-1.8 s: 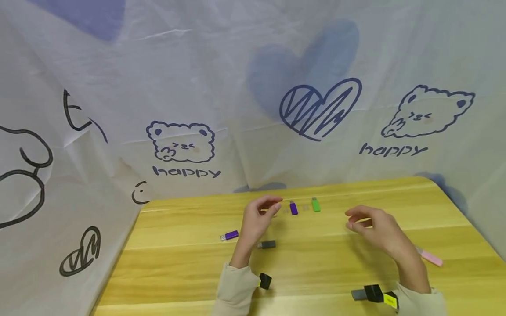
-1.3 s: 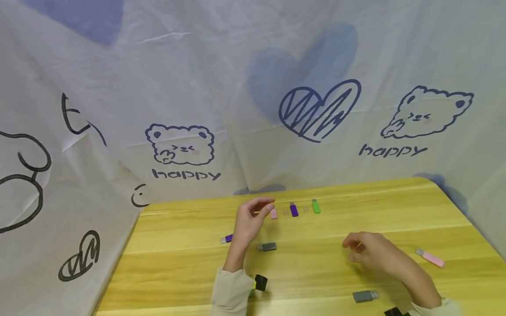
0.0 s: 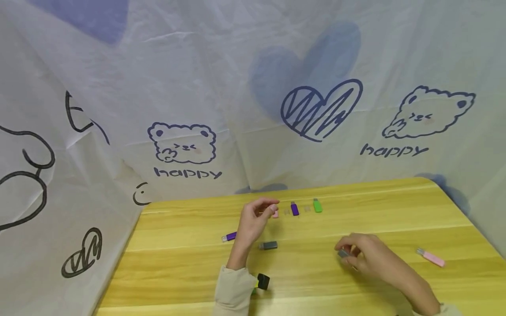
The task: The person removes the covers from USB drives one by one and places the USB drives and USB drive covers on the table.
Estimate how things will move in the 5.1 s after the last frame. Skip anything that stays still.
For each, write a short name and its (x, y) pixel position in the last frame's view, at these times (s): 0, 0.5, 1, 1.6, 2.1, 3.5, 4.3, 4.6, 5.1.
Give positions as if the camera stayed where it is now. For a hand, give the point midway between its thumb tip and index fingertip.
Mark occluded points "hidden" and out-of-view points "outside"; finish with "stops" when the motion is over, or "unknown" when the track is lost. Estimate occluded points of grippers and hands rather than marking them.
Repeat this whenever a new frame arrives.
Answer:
gray USB drive: (345, 254) (320, 214) (298, 208) (292, 211) (289, 214) (295, 213) (334, 201) stops
clear USB cover: hidden (323, 224) (292, 215) (285, 211) (284, 212) (268, 205) stops
left hand: (275, 202) (275, 203) (281, 204) (282, 207) (282, 207) (265, 201) stops
right hand: (333, 252) (309, 207) (294, 202) (291, 206) (286, 211) (293, 210) (327, 194) (327, 197) (327, 199)

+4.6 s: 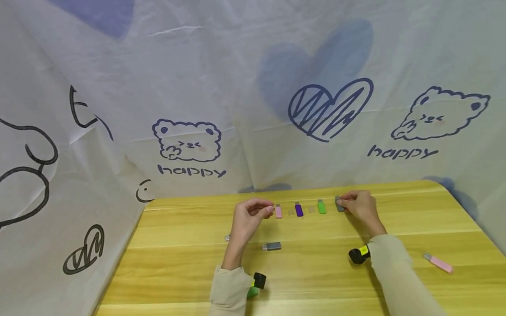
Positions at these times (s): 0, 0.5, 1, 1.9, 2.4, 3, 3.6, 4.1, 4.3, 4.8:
clear USB cover: (274, 207) (276, 207) (289, 211) (332, 206) stops
left hand: (270, 204) (271, 205) (283, 208) (326, 200) (329, 203) (326, 197) (293, 193) (264, 196) (257, 197) (250, 198)
right hand: (333, 198) (332, 200) (338, 196) (370, 202) (371, 203) (369, 203) (355, 196) (317, 201) (296, 210) (265, 234)

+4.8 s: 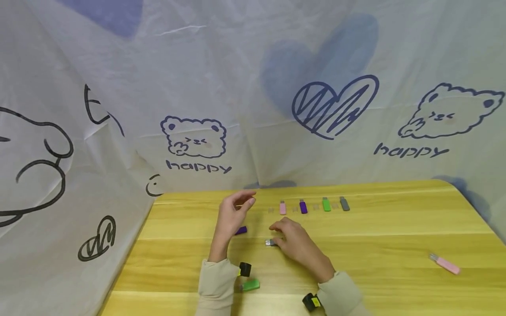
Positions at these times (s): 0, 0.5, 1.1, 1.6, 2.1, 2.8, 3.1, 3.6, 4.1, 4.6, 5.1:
gray USB drive: (273, 242) (272, 245) (283, 225) (285, 215) (286, 215) (284, 215) (284, 215) (288, 215) (287, 220) (283, 227) (282, 230)
clear USB cover: (267, 243) (267, 244) (279, 223) (280, 212) (281, 213) (280, 211) (280, 210) (261, 204) (258, 206) (259, 208) (262, 212)
left hand: (254, 194) (254, 195) (259, 198) (274, 205) (280, 208) (277, 208) (277, 208) (259, 202) (256, 203) (257, 206) (259, 209)
right hand: (269, 230) (268, 240) (279, 223) (283, 213) (282, 212) (281, 213) (280, 212) (283, 212) (283, 215) (280, 220) (279, 223)

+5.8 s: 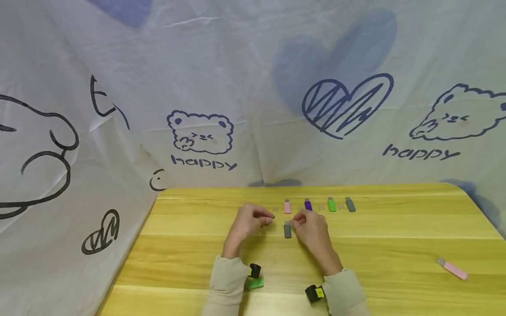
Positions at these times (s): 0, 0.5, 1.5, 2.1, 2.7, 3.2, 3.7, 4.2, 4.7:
pink USB drive: (454, 269) (454, 269) (454, 269) (454, 269) (450, 267) (447, 265) (443, 262) (424, 238) (385, 216)
clear USB cover: (273, 220) (274, 232) stops
clear USB cover: (440, 261) (440, 261) (440, 261) (440, 261) (441, 262) (441, 263) (437, 260) (418, 235) (379, 213)
left hand: (269, 215) (272, 227) (269, 215) (265, 208) stops
right hand: (288, 219) (310, 213) (316, 211) (352, 222) (410, 243) (428, 256) (423, 252) (407, 231) (369, 211)

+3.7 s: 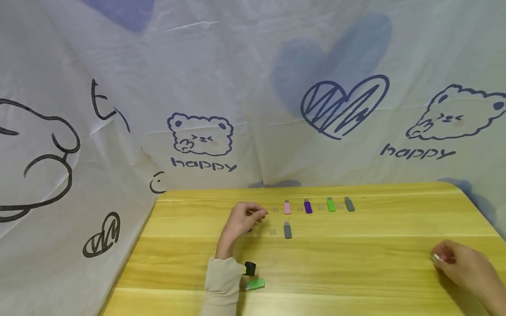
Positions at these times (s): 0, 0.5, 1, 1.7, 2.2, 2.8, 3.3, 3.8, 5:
pink USB drive: (441, 259) (422, 235) (383, 214) (315, 207) (298, 210) (295, 213) (293, 213) (297, 215) (313, 228)
clear USB cover: (435, 257) (416, 233) (377, 212) (309, 203) (291, 206) (290, 207) (288, 206) (273, 202) (274, 205)
left hand: (263, 209) (263, 209) (266, 209) (270, 208) (282, 204) (286, 205) (285, 205) (272, 197) (271, 202)
right hand: (422, 250) (405, 229) (368, 210) (307, 203) (293, 206) (288, 208) (287, 209) (291, 211) (308, 220)

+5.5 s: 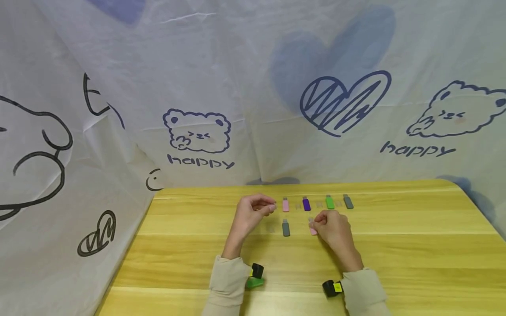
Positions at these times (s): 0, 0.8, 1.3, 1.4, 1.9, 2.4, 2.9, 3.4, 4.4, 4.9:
clear USB cover: (275, 205) (288, 213) (302, 225) stops
left hand: (272, 203) (284, 210) (298, 220) (299, 222) (297, 220) (291, 211) (263, 196) (252, 195) (243, 195) (242, 196)
right hand: (308, 220) (319, 210) (333, 209) (334, 208) (334, 209) (333, 209) (325, 206) (289, 219) (246, 278) (250, 278)

